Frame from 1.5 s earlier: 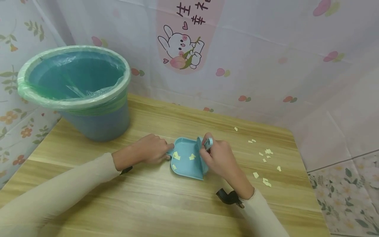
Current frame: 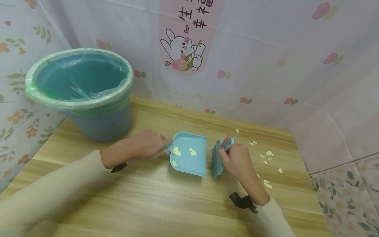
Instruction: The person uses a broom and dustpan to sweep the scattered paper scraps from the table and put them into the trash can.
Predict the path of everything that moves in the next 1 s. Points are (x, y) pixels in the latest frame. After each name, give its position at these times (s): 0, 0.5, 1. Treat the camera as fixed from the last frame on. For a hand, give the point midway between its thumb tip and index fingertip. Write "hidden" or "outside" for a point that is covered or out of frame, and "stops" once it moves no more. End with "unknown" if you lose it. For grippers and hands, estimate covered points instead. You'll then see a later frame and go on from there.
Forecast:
light blue dustpan: (189, 153) (188, 140) (178, 119)
bunch of yellow paper scraps: (180, 153) (177, 140) (167, 121)
left hand: (169, 151) (163, 139) (154, 122)

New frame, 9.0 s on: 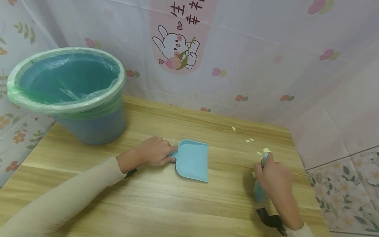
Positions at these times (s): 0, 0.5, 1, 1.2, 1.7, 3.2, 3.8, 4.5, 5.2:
small light blue hand brush: (260, 179) (246, 163) (244, 152) (236, 154) (248, 171) (233, 162) (213, 158) (230, 161) (220, 154)
bunch of yellow paper scraps: (253, 174) (240, 165) (233, 162) (233, 162) (233, 162) hidden (209, 163) (181, 166) (181, 166)
right hand: (267, 167) (251, 153) (246, 150) (241, 160) (253, 160) (233, 154) (215, 153) (231, 153) (228, 148)

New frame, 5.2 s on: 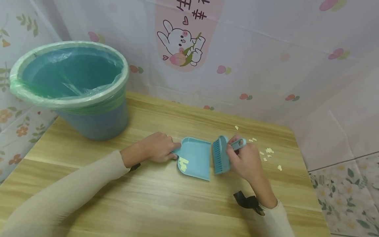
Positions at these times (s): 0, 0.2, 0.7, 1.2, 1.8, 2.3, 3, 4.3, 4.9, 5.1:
small light blue hand brush: (223, 153) (232, 153) (258, 135) (251, 125) (243, 131) (233, 149) (260, 156) (234, 158) (239, 156) (229, 156)
right hand: (231, 147) (241, 147) (262, 133) (257, 126) (251, 135) (243, 156) (267, 157) (241, 159) (243, 158) (235, 160)

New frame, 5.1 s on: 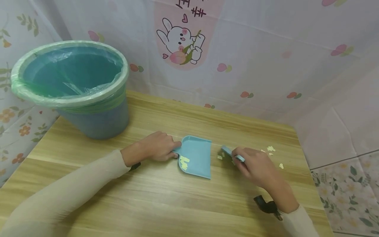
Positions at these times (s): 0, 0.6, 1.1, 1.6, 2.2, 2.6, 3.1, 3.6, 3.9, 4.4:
small light blue hand brush: (230, 155) (248, 164) (237, 158) (221, 153) (222, 147) (225, 156) (219, 156) (212, 145) (221, 145) (230, 152)
right hand: (236, 158) (250, 160) (240, 153) (225, 150) (228, 145) (230, 150) (224, 149) (222, 141) (231, 142) (236, 145)

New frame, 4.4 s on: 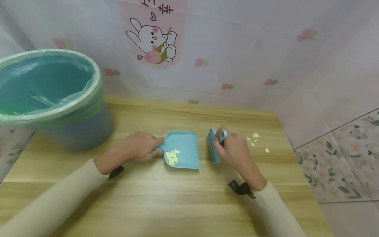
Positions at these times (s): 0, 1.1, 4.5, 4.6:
light blue dustpan: (181, 149) (147, 101) hidden hidden
bunch of yellow paper scraps: (172, 157) (140, 118) hidden hidden
left hand: (161, 150) (111, 115) unknown

